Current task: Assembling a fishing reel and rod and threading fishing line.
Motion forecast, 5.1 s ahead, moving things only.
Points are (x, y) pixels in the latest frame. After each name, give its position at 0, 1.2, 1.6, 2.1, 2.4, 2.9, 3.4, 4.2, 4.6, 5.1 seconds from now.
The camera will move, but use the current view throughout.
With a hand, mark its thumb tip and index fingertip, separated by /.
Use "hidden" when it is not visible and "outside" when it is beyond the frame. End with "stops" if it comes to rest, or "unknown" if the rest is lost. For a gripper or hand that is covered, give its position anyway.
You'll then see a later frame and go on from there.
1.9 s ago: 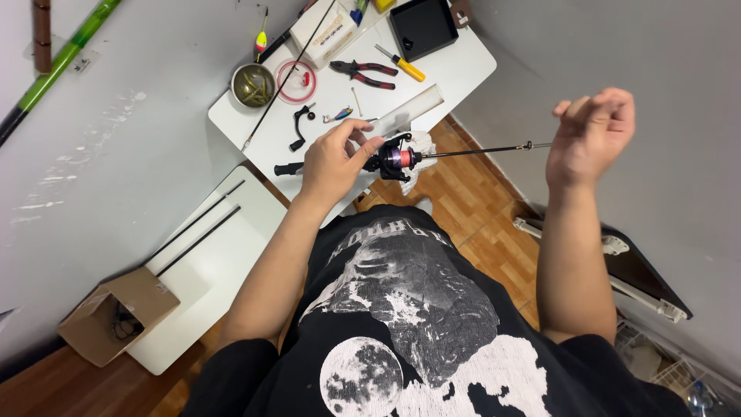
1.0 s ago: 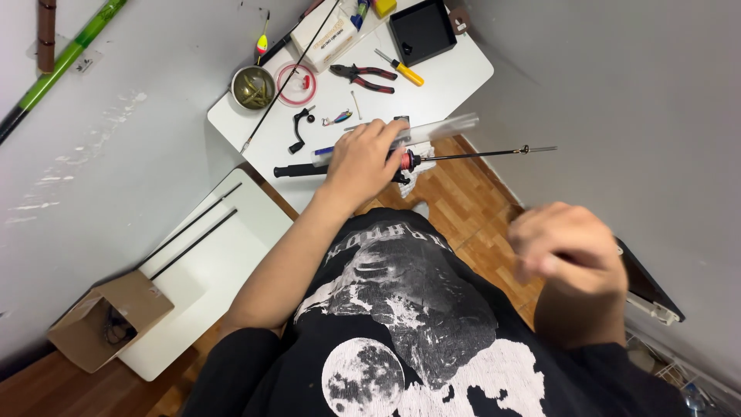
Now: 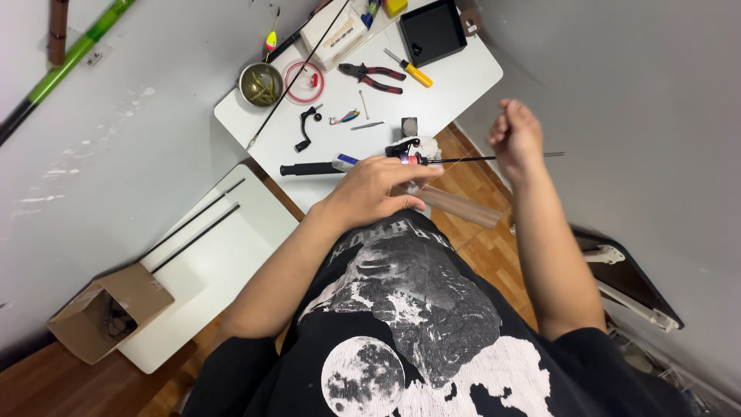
clear plastic tube with blue label: (417, 190) (401, 158) (410, 179) (393, 154) (398, 161) (392, 150) (417, 188) (403, 152) (418, 173) (420, 183)
left hand: (423, 210)/(440, 171) (417, 177)/(416, 152) (424, 196)/(421, 168) (412, 167)/(404, 142) (413, 178)/(415, 151) (404, 162)/(409, 140) (425, 203)/(432, 186) (416, 171)/(409, 147) (430, 193)/(429, 174) (435, 204)/(431, 179)
right hand: (515, 99)/(504, 105) (427, 197)/(423, 197) (436, 159)/(434, 153) (425, 191)/(418, 194) (417, 217)/(423, 214) (444, 232)/(462, 218) (456, 164)/(456, 163) (418, 210)/(422, 210) (440, 197)/(449, 197) (427, 178)/(426, 186)

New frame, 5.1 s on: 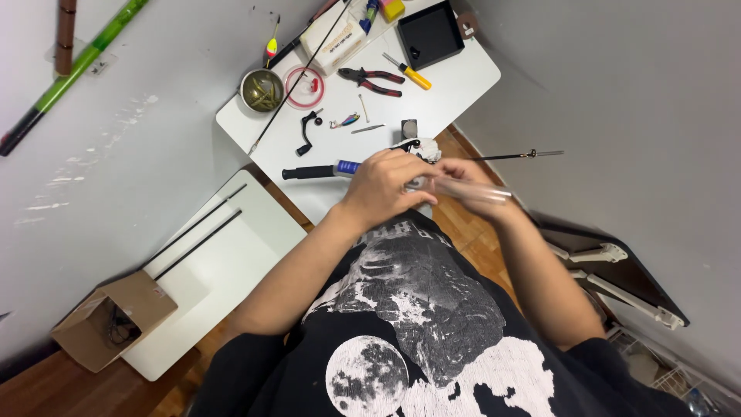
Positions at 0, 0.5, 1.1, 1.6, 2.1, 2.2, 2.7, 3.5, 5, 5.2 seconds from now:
clear plastic tube with blue label: (423, 182) (412, 174) (421, 186) (412, 176) (420, 193) (426, 200) (409, 172) (416, 195) (412, 160) (410, 161)
left hand: (439, 203)/(434, 178) (426, 194)/(425, 174) (433, 211)/(438, 182) (417, 183)/(427, 172) (436, 218)/(436, 193) (439, 223)/(439, 198) (431, 188)/(421, 169) (430, 191)/(415, 188) (408, 175)/(399, 164) (410, 173)/(400, 162)
right hand: (429, 177)/(428, 185) (435, 207)/(435, 202) (433, 182)/(432, 189) (430, 204)/(431, 201) (444, 186)/(443, 189) (446, 192)/(442, 194) (439, 218)/(440, 215) (424, 206)/(434, 187) (463, 146)/(470, 129) (425, 165)/(424, 155)

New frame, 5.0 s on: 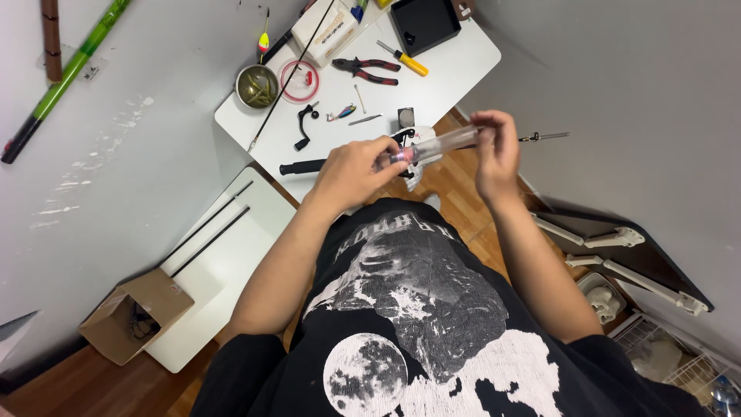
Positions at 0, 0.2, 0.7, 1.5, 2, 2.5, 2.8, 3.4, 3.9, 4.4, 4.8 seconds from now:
clear plastic tube with blue label: (411, 153) (408, 154) (409, 155) (412, 161) (421, 204) (422, 204) (419, 202) (417, 194) stops
left hand: (406, 168)/(397, 158) (408, 167)/(398, 156) (410, 170)/(401, 160) (411, 175)/(404, 165) (420, 212)/(412, 205) (422, 202)/(407, 196) (422, 215)/(414, 192) (419, 212)/(410, 183) (419, 206)/(413, 183) (418, 217)/(406, 181) (418, 205)/(410, 183)
right hand: (463, 136)/(470, 119) (427, 157)/(425, 147) (421, 163)/(416, 155) (419, 162)/(425, 151) (520, 152)/(512, 145) (423, 219)/(431, 201) (430, 206)/(434, 196) (438, 206)/(442, 191) (423, 203)/(431, 190) (439, 204)/(445, 183) (440, 195)/(444, 185)

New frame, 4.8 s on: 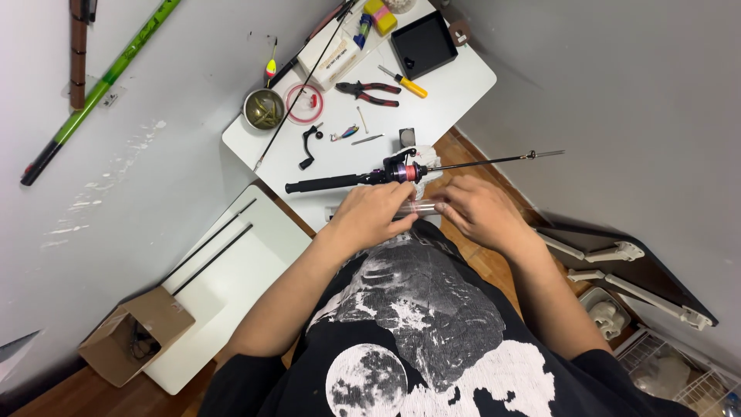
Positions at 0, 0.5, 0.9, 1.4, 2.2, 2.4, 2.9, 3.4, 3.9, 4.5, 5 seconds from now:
clear plastic tube with blue label: (410, 208) (414, 211) (415, 206) (409, 197) (410, 198) (410, 197) (409, 199) (409, 202) (406, 194) stops
left hand: (416, 218)/(408, 197) (419, 216)/(406, 212) (417, 222)/(416, 196) (410, 209)/(407, 184) (405, 207)/(396, 194) (395, 207)/(399, 184) (400, 213)/(391, 197) (406, 216)/(396, 200) (400, 205)/(397, 182) (403, 207)/(402, 184) (401, 205)/(401, 172)
right hand: (437, 209)/(441, 199) (423, 224)/(430, 207) (428, 214)/(429, 193) (434, 203)/(439, 188) (436, 207)/(437, 184) (437, 203)/(437, 183) (442, 202)/(449, 189) (443, 212)/(449, 189) (429, 203)/(437, 183) (433, 198)/(437, 181) (427, 198)/(443, 181)

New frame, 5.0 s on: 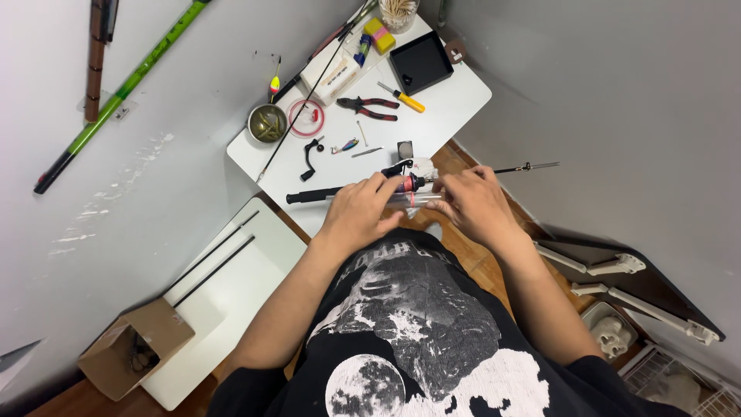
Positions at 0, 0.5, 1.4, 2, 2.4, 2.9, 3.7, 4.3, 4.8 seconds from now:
clear plastic tube with blue label: (406, 200) (409, 200) (412, 201) (410, 200) (412, 195) (413, 201) (414, 193) (416, 169) (418, 173)
thin pink fishing line: (411, 199) (415, 200) (419, 200) (416, 199) (419, 193) (420, 199) (423, 190) (412, 173) (412, 178)
left hand: (401, 214)/(401, 182) (403, 212)/(403, 185) (408, 215)/(402, 196) (409, 209)/(406, 185) (411, 204)/(406, 188) (412, 199)/(406, 188) (416, 207)/(405, 185) (406, 176)/(404, 166) (402, 182)/(409, 172)
right hand: (426, 207)/(443, 190) (426, 210)/(439, 189) (423, 211)/(436, 191) (424, 204)/(428, 181) (426, 198)/(429, 174) (423, 206)/(431, 182) (424, 198)/(432, 174) (433, 186)/(473, 137) (440, 178)/(431, 175)

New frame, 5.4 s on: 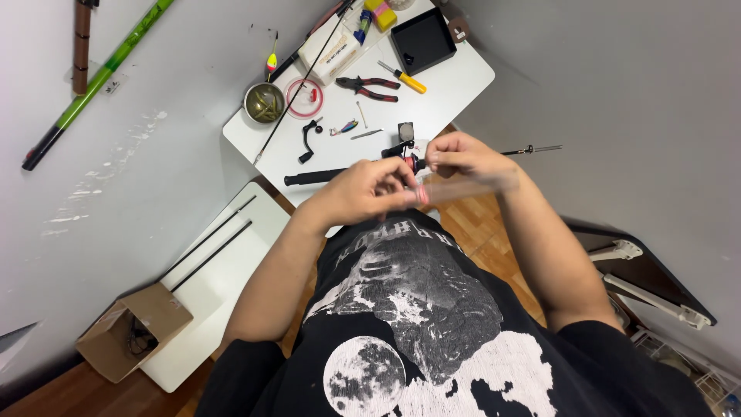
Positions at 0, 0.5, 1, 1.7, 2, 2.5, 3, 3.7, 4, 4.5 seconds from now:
clear plastic tube with blue label: (431, 195) (412, 144) (426, 204) (426, 211) (420, 161) (434, 213) (426, 178) (416, 173) (425, 194) (422, 191)
thin pink fishing line: (423, 195) (407, 151) (420, 203) (421, 210) (414, 166) (429, 212) (424, 180) (414, 174) (426, 194) (426, 191)
left hand: (412, 199)/(414, 191) (402, 155)/(408, 131) (417, 209)/(413, 186) (416, 215)/(402, 198) (409, 171)/(416, 153) (420, 222)/(431, 208) (420, 185)/(422, 173) (409, 186)/(412, 168) (418, 206)/(423, 187) (421, 201)/(410, 175)
right hand: (433, 158)/(436, 169) (419, 188)/(425, 198) (448, 155)/(450, 169) (444, 165)/(444, 178) (426, 208)/(428, 217) (453, 171)/(450, 178) (436, 204)/(434, 198) (497, 171)/(501, 180) (436, 207)/(435, 174) (434, 201)/(437, 179)

